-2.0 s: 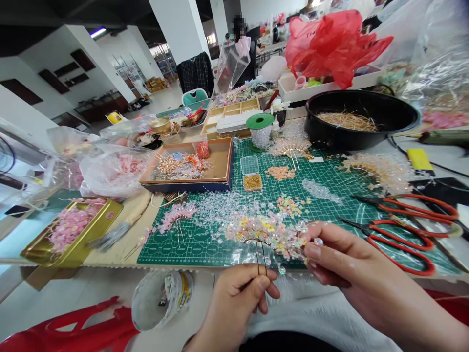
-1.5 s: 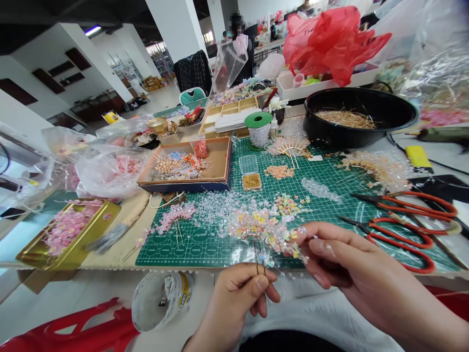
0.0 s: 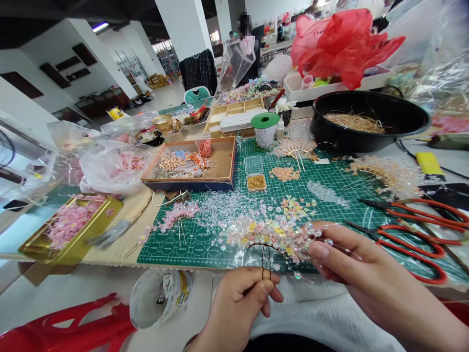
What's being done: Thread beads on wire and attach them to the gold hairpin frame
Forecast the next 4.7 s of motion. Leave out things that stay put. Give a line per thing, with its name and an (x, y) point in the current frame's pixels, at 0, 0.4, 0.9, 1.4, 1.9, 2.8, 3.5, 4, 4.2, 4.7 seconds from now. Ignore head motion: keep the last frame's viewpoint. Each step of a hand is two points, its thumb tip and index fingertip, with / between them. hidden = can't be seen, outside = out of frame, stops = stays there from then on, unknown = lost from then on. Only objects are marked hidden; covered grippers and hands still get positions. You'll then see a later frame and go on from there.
left hand: (272, 280)/(283, 299) (275, 281)/(284, 298) (276, 283)/(284, 304) (278, 285)/(285, 298) (274, 283)/(284, 302) (276, 286)/(287, 307) (276, 283)/(284, 297) (268, 268)/(278, 284) (269, 269)/(279, 284) (273, 278)/(285, 293)
right hand: (305, 241)/(302, 245) (307, 240)/(302, 233) (310, 239)/(305, 238) (322, 225)/(308, 238) (305, 246)/(303, 242) (298, 242)/(297, 239) (297, 241)/(298, 240) (289, 233)/(290, 231) (293, 236)/(293, 233) (304, 245)/(302, 250)

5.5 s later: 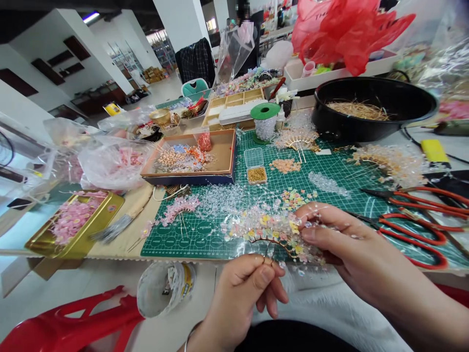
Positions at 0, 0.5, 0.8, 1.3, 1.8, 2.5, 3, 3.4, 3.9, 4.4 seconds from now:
left hand: (272, 265)/(283, 280) (266, 259)/(278, 273) (271, 262)/(282, 274) (277, 264)/(285, 281) (278, 270)/(287, 291) (275, 270)/(285, 288) (274, 268)/(285, 286) (276, 267)/(284, 296) (274, 269)/(286, 287) (275, 270)/(281, 301)
right hand: (298, 224)/(298, 230) (292, 221)/(295, 227) (293, 219)/(297, 226) (293, 239)/(298, 233) (295, 232)/(294, 233) (294, 230)/(295, 233) (294, 232)/(294, 235) (293, 236)/(296, 243) stops

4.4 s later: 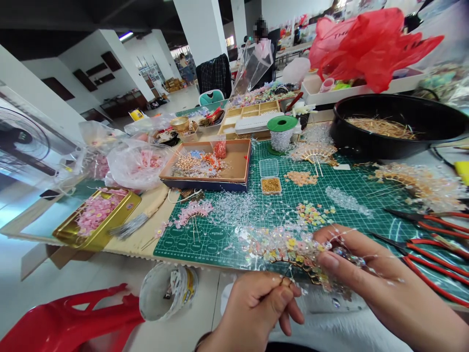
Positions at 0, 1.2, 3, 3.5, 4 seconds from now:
gold hairpin with pastel flower beads: (286, 252) (287, 252) (285, 246) (284, 245) (281, 244)
left hand: (295, 286)/(299, 320) (296, 293)/(304, 312) (294, 281)/(301, 294) (291, 281)/(299, 295) (289, 282)/(297, 298)

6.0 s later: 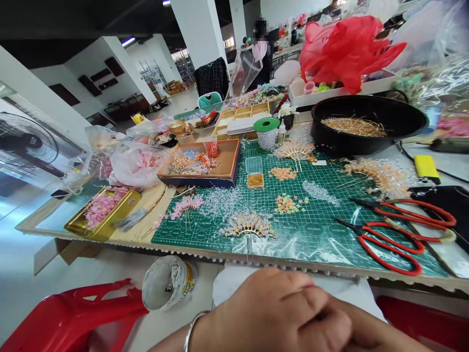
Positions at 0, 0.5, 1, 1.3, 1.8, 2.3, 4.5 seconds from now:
gold hairpin with pastel flower beads: (248, 228) (248, 228) (248, 228) (248, 228) (254, 229) (260, 225) (243, 218)
left hand: (341, 339)/(344, 343) (299, 303)/(303, 314) (265, 261)/(259, 278) (255, 257)/(257, 274) (265, 257)/(268, 272) (264, 258)/(271, 274) (248, 251)/(251, 264)

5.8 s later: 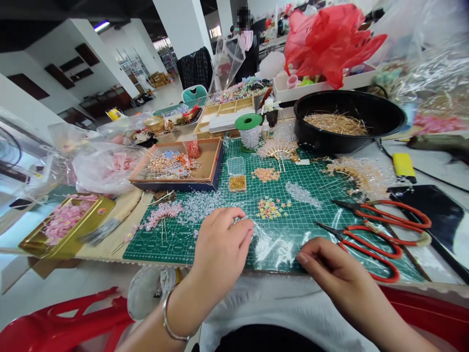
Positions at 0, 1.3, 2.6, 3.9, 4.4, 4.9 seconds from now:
left hand: (248, 228)/(254, 228) (275, 249)/(276, 247) (235, 177)/(236, 182) (270, 325)/(270, 320) (277, 345)/(275, 329) (288, 347)/(291, 349)

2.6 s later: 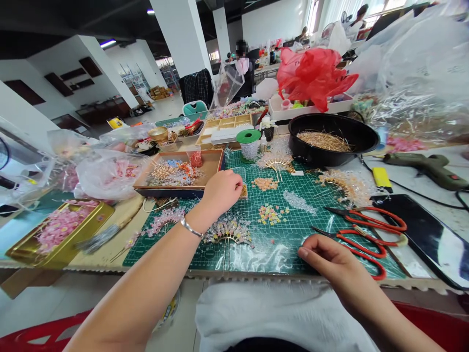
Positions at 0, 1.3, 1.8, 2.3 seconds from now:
left hand: (240, 184)/(240, 189) (283, 299)/(281, 300) (290, 314)/(286, 306) (298, 318)/(300, 321)

